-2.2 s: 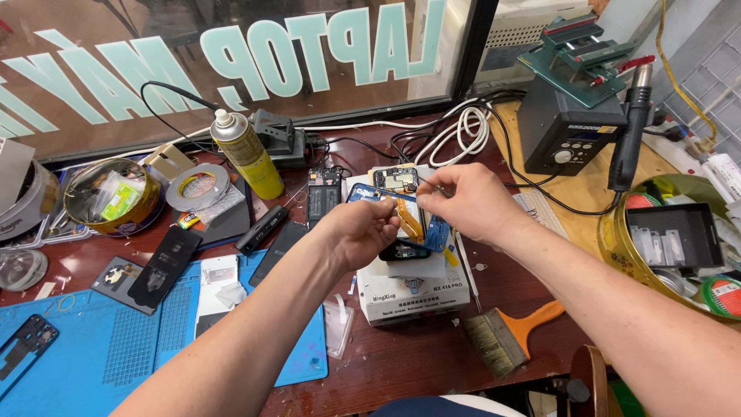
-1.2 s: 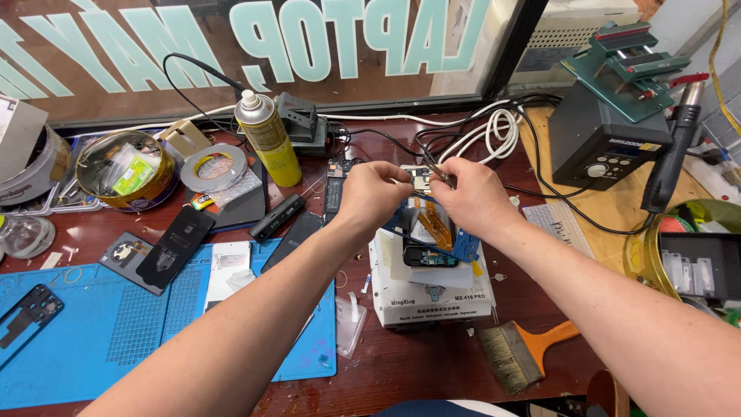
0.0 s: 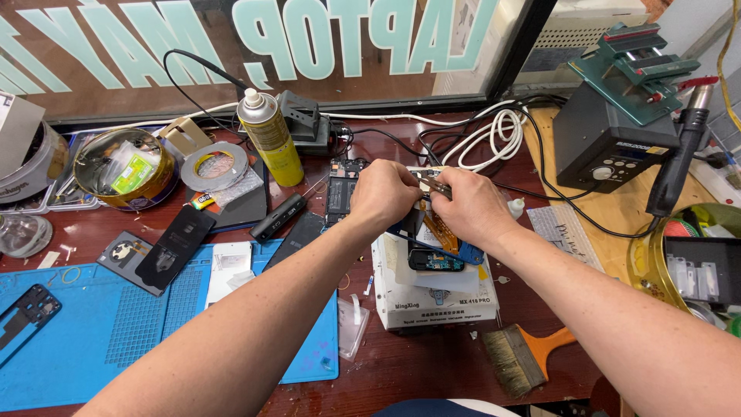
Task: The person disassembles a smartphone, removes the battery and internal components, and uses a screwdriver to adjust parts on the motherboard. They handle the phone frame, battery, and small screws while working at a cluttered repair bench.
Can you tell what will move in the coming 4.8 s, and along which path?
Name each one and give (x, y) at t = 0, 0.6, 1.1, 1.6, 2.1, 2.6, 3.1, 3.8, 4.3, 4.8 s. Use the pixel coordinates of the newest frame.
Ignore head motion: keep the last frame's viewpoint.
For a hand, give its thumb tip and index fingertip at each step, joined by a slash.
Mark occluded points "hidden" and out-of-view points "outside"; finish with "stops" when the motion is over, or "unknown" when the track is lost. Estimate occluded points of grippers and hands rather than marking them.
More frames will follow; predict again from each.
left hand: (418, 194)/(414, 186) (416, 193)/(414, 186) (418, 192)/(414, 184) (418, 194)/(414, 187) (419, 193)/(413, 187) (420, 192)/(413, 185) (425, 192)/(412, 189) (421, 194)/(412, 190) (415, 186)/(409, 184) (412, 237)/(425, 228)

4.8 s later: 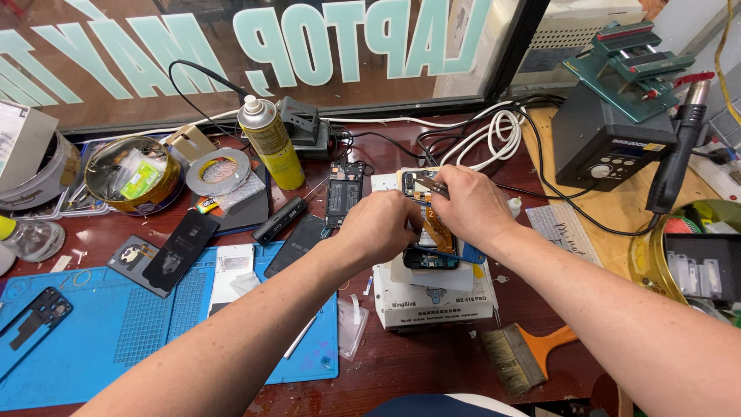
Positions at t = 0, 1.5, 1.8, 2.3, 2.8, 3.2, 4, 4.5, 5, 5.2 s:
metal nail clipper: (432, 185) (532, 150) (537, 246) (516, 265) stops
left hand: (407, 235)/(420, 227) (410, 167)/(411, 179) (436, 166)/(435, 176) (443, 173)/(444, 183) (427, 167)/(428, 177) (424, 182)/(424, 184) (425, 173)/(424, 180) (412, 199)/(416, 193) stops
right hand: (435, 195)/(441, 189) (527, 139)/(524, 135) (537, 233)/(544, 237) (499, 177)/(498, 169) (445, 174)/(446, 169) (436, 180)/(441, 181) (431, 172)/(434, 146) (435, 193)/(428, 176) stops

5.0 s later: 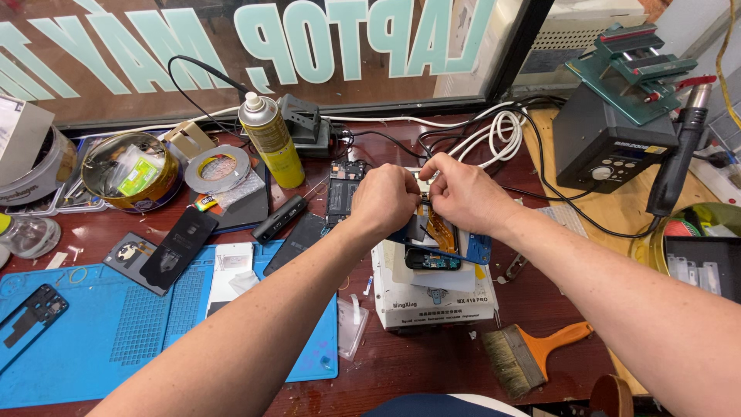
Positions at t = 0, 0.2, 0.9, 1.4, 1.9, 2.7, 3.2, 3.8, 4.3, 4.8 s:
right hand: (437, 195)/(427, 179) (437, 194)/(427, 179) (435, 195)/(428, 181) (438, 196)/(428, 181) (436, 194)/(429, 182) (432, 199)/(431, 189) (437, 205)/(432, 200) stops

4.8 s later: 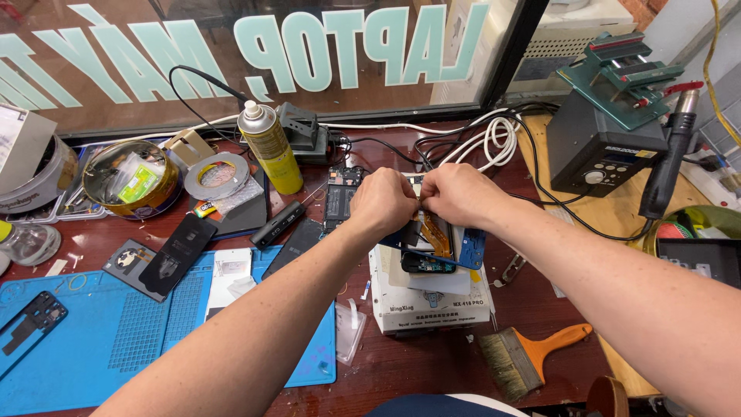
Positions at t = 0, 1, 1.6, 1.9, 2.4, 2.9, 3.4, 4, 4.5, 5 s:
blue phone frame: (433, 235) (437, 216) (418, 214) (413, 219) (412, 221) (416, 222) (417, 221) (416, 219) (417, 227) (418, 230)
left hand: (415, 206)/(411, 199) (390, 179)/(377, 179) (409, 170)/(417, 176) (412, 175)/(415, 179) (410, 178)/(416, 181) (416, 181)/(420, 185) (413, 181)/(420, 184) (414, 178)/(420, 178) (415, 186)/(420, 182) (416, 184)/(422, 187)
right hand: (430, 204)/(429, 201) (448, 198)/(446, 193) (439, 185)/(436, 192) (436, 193)/(435, 199) (433, 197)/(430, 202) (437, 201)/(433, 207) (436, 196)/(432, 200) (438, 195)/(436, 198) (438, 204)/(436, 206) (441, 207)/(438, 209)

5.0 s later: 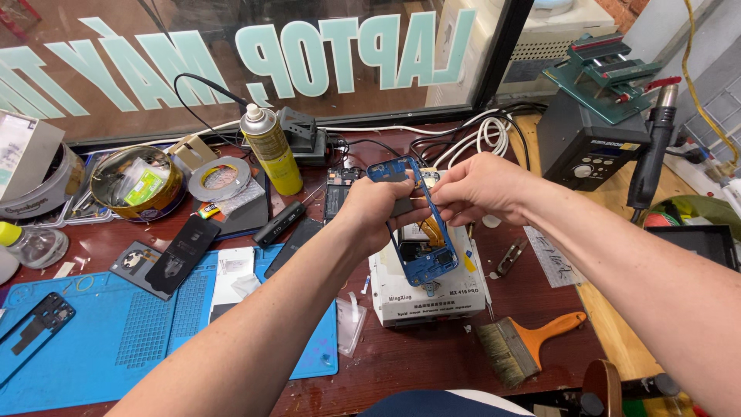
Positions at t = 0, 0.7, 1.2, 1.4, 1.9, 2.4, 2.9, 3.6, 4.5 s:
blue phone frame: (413, 220) (410, 213) (411, 206) (411, 205) (409, 209) (410, 209) (414, 215) (418, 212) (418, 207)
left hand: (411, 177)/(417, 179) (399, 173)/(405, 172) (393, 169)/(401, 166) (392, 169)/(401, 166) (393, 173)/(401, 169) (394, 172)/(403, 172) (398, 173)/(408, 176) (369, 150)/(399, 160) (384, 160)/(402, 158)
right hand: (434, 198)/(432, 201) (428, 189)/(424, 191) (428, 182)/(421, 178) (426, 181)/(420, 175) (425, 183)/(420, 176) (427, 188)/(425, 172) (428, 170)/(423, 186) (424, 193)/(419, 187) (430, 187)/(428, 178)

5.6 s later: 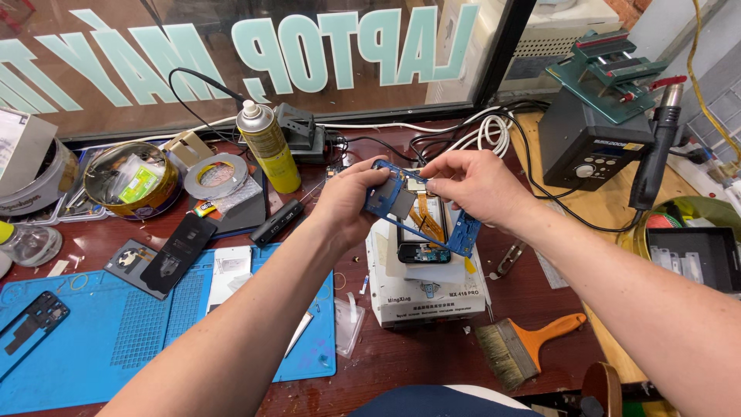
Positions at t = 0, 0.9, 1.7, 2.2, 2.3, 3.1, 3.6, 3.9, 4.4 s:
blue phone frame: (423, 208) (424, 227) stops
long metal tweezers: (485, 287) (485, 287) (517, 241) (488, 150) (480, 163) (464, 179) (466, 178) (456, 185) (465, 181)
left hand: (383, 167)/(390, 157) (395, 197)/(384, 180) (410, 208)/(412, 194) (409, 206)/(405, 197) stops
right hand: (430, 187)/(424, 178) (548, 203)/(549, 218) (504, 244)/(508, 246) (445, 173)/(450, 165) (437, 179)/(445, 173) (431, 190)/(436, 187) (432, 189)/(436, 187) (428, 197)/(433, 193) (436, 191)/(431, 185)

